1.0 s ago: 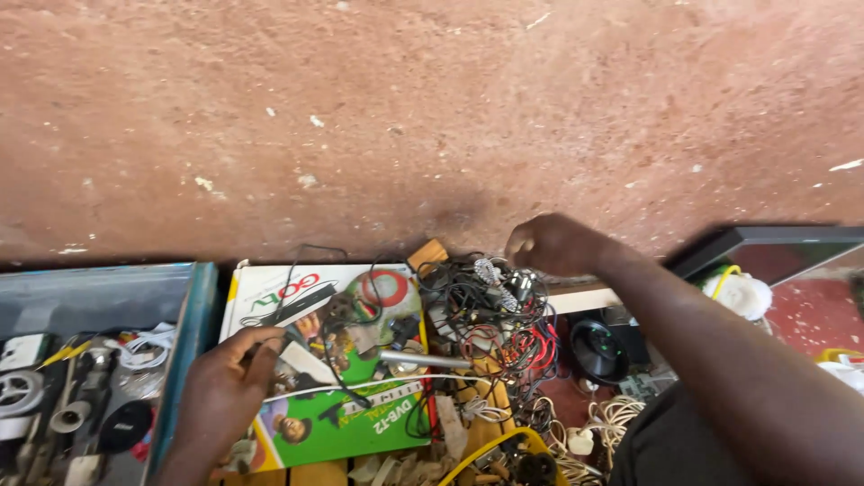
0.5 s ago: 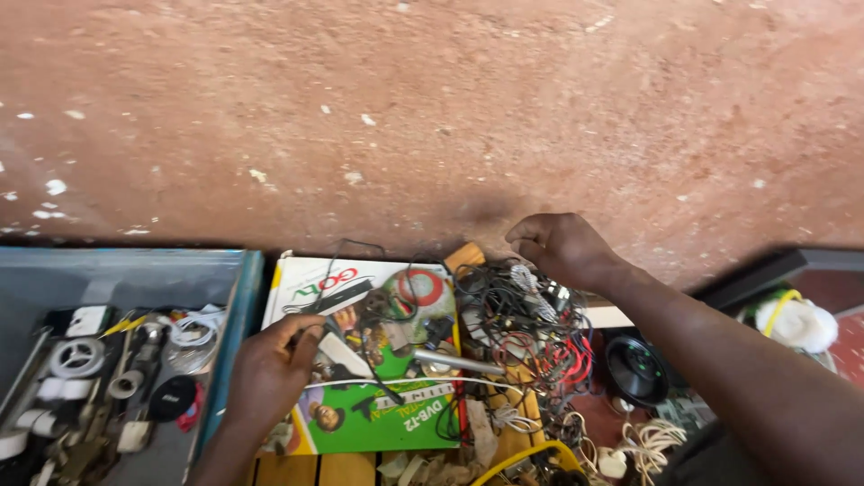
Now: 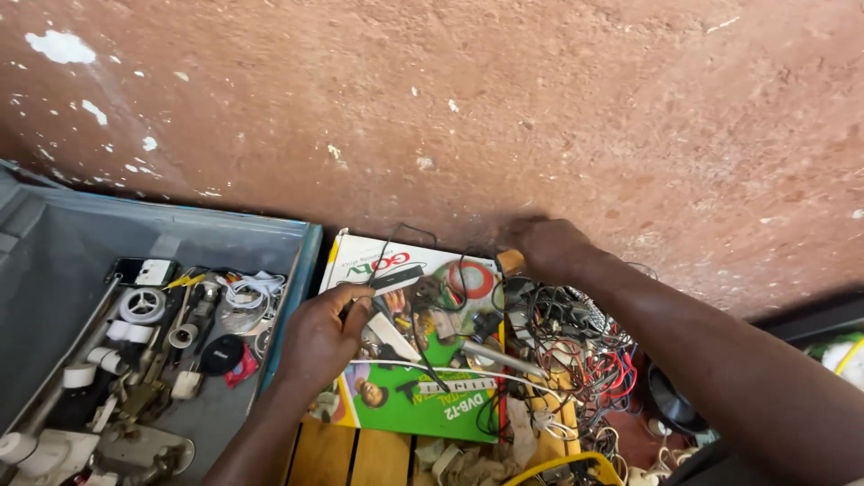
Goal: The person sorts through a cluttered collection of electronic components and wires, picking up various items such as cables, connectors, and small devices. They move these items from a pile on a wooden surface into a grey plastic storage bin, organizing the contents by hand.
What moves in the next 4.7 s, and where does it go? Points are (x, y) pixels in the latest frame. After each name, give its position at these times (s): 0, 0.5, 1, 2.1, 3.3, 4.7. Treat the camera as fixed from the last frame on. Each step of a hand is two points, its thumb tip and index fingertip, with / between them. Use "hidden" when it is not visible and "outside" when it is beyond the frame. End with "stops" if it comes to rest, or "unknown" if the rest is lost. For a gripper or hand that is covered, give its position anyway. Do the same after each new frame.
orange-brown block: (510, 261) (399, 288) stops
flat white rectangular piece: (391, 336) (391, 336) (391, 336) (351, 294) (358, 291) (383, 318)
small silver metal bracket: hidden hidden hidden (454, 272) (393, 296) hidden
left hand: (363, 309)/(375, 299) (351, 303)/(356, 290) (379, 335)/(394, 327) (347, 302)/(352, 289) (363, 294)/(380, 276) (17, 429)/(16, 430)
right hand: (519, 273)/(503, 244) (403, 302)/(400, 276) (460, 312)/(467, 309) (463, 247)/(445, 264) (385, 303)/(402, 278) (399, 304)/(408, 325)

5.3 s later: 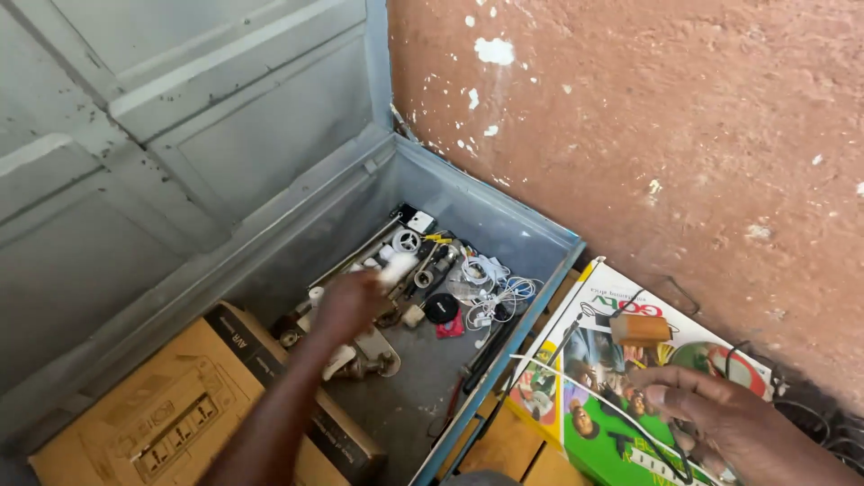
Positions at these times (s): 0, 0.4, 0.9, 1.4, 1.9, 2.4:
small silver metal bracket: hidden (610, 384) (543, 373) (449, 311) (470, 331) (500, 360)
left hand: (388, 285)/(390, 293) (407, 306)/(410, 298) (532, 375)/(534, 352) (436, 318)/(442, 305) (394, 323)/(390, 322) (663, 354)/(621, 348)
right hand: (652, 382)/(624, 383) (632, 400)/(582, 358) (559, 418)/(544, 344) (626, 430)/(610, 351) (789, 446)/(747, 428) outside/(829, 444)

